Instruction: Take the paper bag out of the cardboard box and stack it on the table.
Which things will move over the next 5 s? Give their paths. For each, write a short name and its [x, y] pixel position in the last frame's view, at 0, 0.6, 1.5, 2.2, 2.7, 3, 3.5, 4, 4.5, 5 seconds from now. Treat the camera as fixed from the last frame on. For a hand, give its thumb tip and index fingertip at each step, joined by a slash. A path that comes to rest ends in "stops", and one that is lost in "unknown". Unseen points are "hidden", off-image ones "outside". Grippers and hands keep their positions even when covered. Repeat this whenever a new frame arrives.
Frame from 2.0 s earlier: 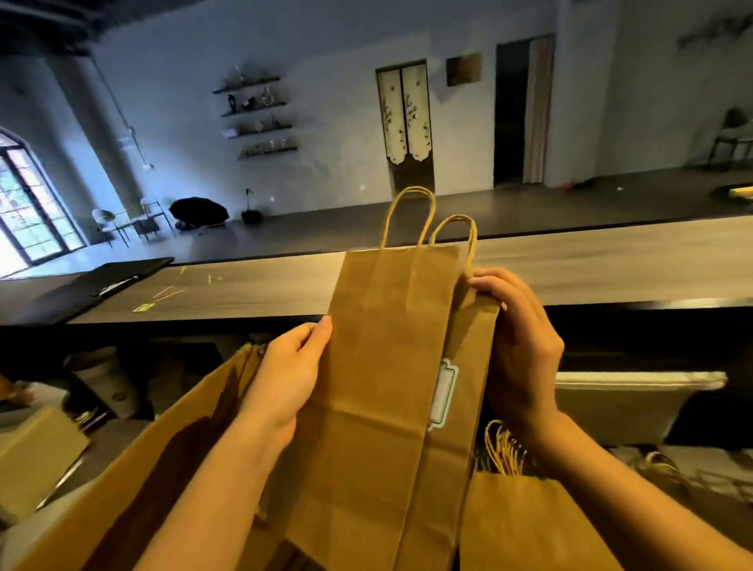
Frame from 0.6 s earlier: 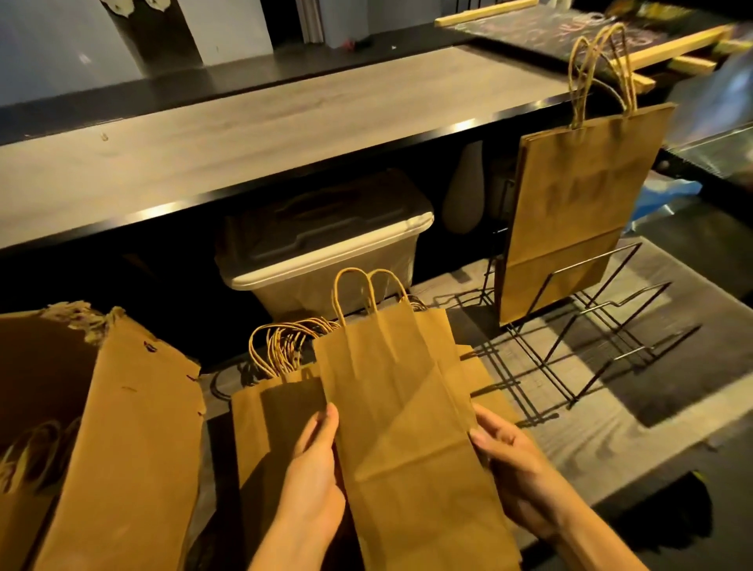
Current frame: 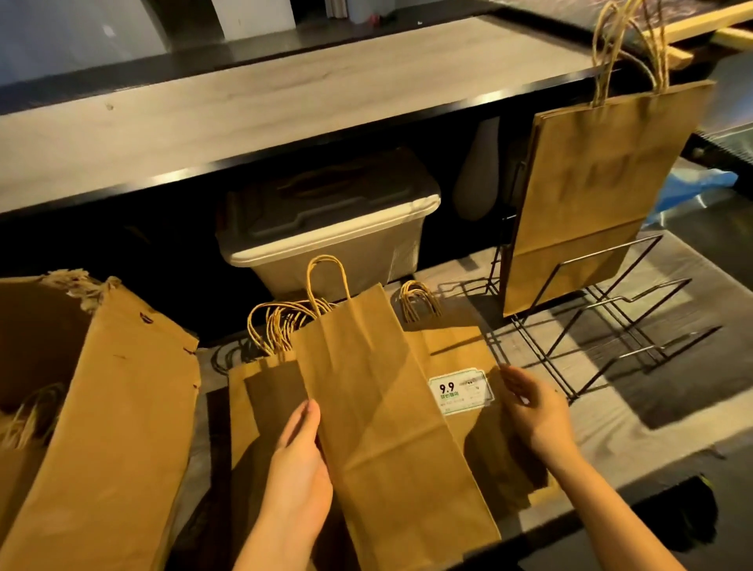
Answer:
narrow brown paper bag: [394, 430] [431, 405] [455, 462] hidden hidden hidden hidden hidden hidden hidden
left hand: [317, 401]/[314, 390] [408, 399]/[368, 370] [310, 335]/[326, 334] outside outside outside outside outside outside outside
right hand: [498, 395]/[498, 367] [454, 409]/[460, 381] [356, 312]/[351, 289] outside [30, 545]/outside [27, 526]/outside outside outside outside outside

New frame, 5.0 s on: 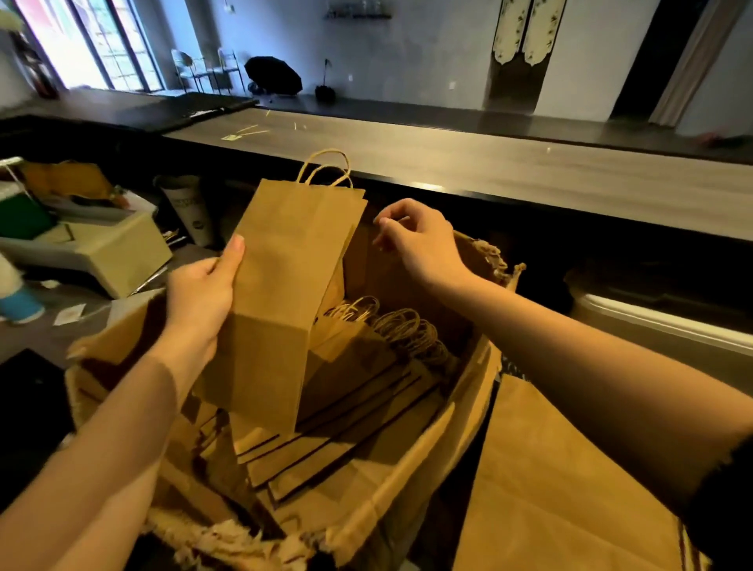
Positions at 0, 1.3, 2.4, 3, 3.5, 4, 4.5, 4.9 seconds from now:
narrow brown paper bag: [280, 300] [271, 303] [547, 278] [668, 484] [668, 549] [659, 570] outside outside
narrow brown paper bag: [335, 371] [314, 354] [664, 320] outside outside outside hidden hidden
left hand: [239, 236]/[256, 270] [224, 243]/[248, 266] [539, 186]/[551, 214] [631, 405]/[634, 428] [621, 464]/[639, 491] [628, 487]/[587, 467] [703, 548]/[633, 492] outside/[712, 539]
right hand: [382, 216]/[375, 219] [344, 345]/[318, 324] [749, 270]/outside outside/[739, 534] outside outside outside outside

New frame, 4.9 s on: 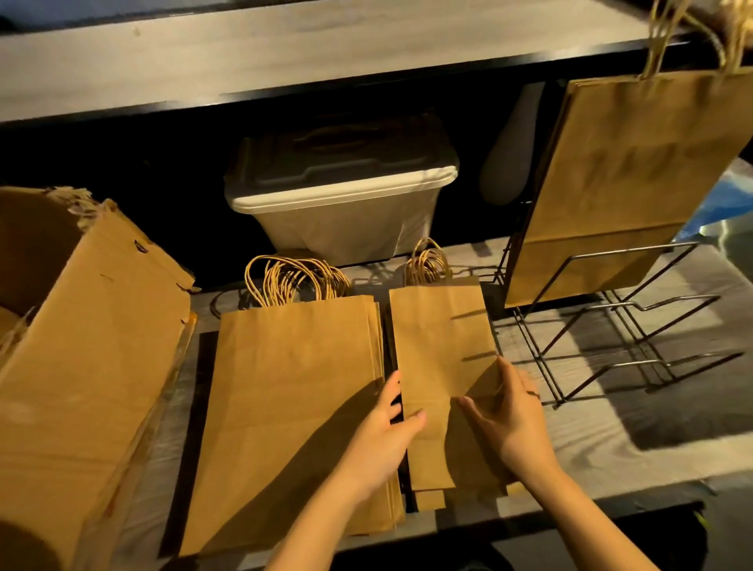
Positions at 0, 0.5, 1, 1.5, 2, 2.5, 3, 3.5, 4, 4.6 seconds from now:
narrow brown paper bag: hidden hidden hidden [7, 460] [7, 460] [0, 480] outside outside outside [232, 311]
narrow brown paper bag: hidden hidden hidden outside hidden hidden hidden hidden outside [234, 272]
left hand: [426, 406]/[401, 363] [430, 393]/[416, 364] [145, 261]/[178, 250] outside outside outside outside outside outside [52, 272]/[94, 272]
right hand: [455, 399]/[485, 354] [464, 382]/[485, 333] [215, 299]/[207, 274] outside [32, 445]/outside [43, 449]/[7, 402] outside outside outside [259, 284]/[213, 302]

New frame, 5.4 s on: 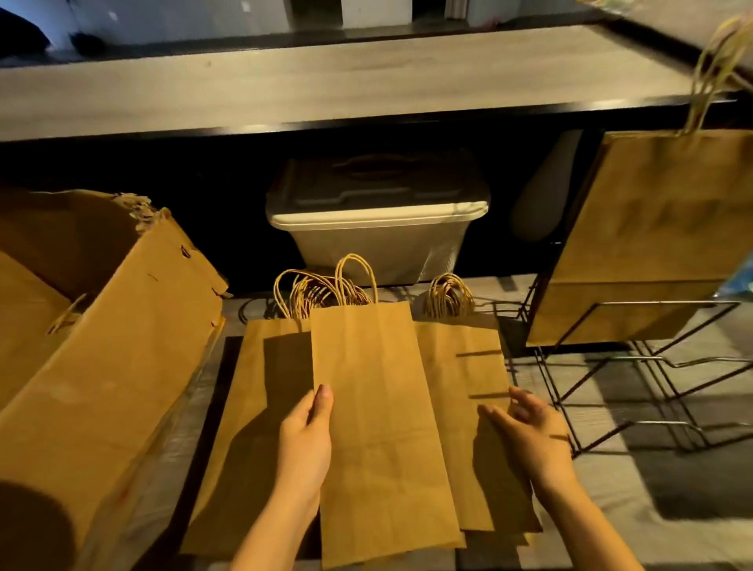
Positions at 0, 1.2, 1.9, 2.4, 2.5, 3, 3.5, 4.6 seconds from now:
narrow brown paper bag: [382, 430] [464, 422] [494, 413] stops
narrow brown paper bag: [473, 424] [407, 392] hidden hidden hidden hidden hidden hidden
narrow brown paper bags: hidden hidden hidden [37, 430] [37, 430] [37, 430] [21, 438] outside
left hand: [327, 383]/[321, 379] [487, 451]/[445, 398] [297, 274]/[306, 268] outside outside outside outside outside
right hand: [483, 407]/[494, 387] [469, 426]/[504, 381] [289, 257]/[288, 243] outside outside [99, 446]/[31, 389] [74, 434]/[2, 416] outside

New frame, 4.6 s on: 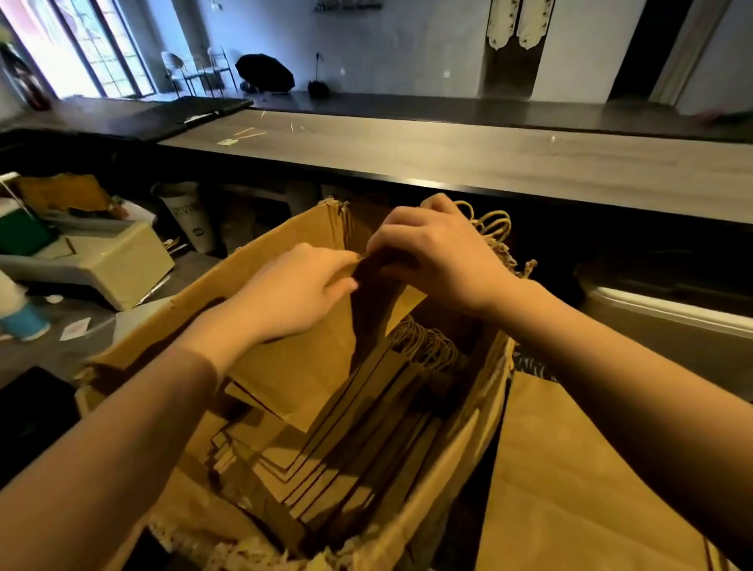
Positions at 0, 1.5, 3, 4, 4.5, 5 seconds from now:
narrow brown paper bags: [318, 341] [682, 506] outside outside stops
left hand: [362, 277]/[371, 255] [675, 451]/[677, 476] outside/[689, 515] outside/[733, 451] [502, 235]/[493, 238] [301, 325]/[304, 331]
right hand: [381, 267]/[369, 247] outside/[735, 511] outside outside [507, 276]/[494, 240] [365, 348]/[328, 297]

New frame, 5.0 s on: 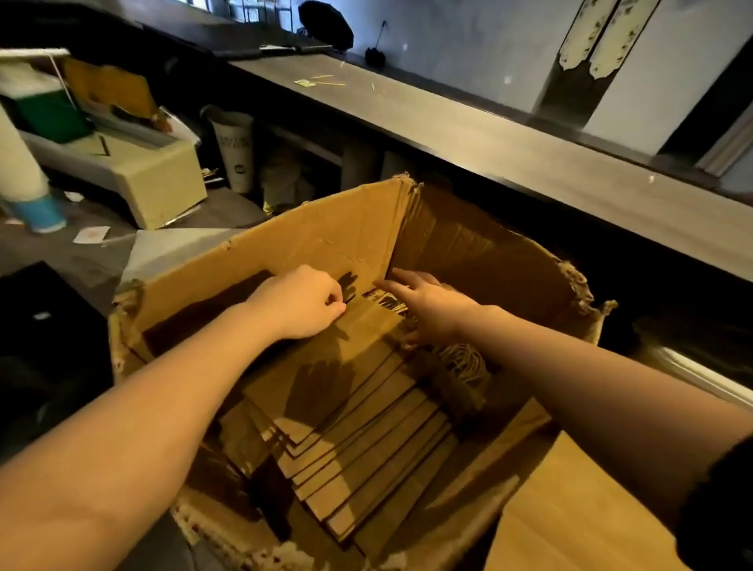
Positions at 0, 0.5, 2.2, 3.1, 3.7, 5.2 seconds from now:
narrow brown paper bag: [324, 367] [320, 374] [564, 362] [694, 566] outside outside
narrow brown paper bag: hidden hidden [679, 412] outside outside outside
left hand: [349, 301]/[347, 307] [363, 308]/[355, 312] [641, 290]/[613, 329] [707, 483]/[681, 469] [677, 540]/[694, 533] outside
right hand: [400, 340]/[374, 278] [402, 352]/[365, 331] outside outside outside outside

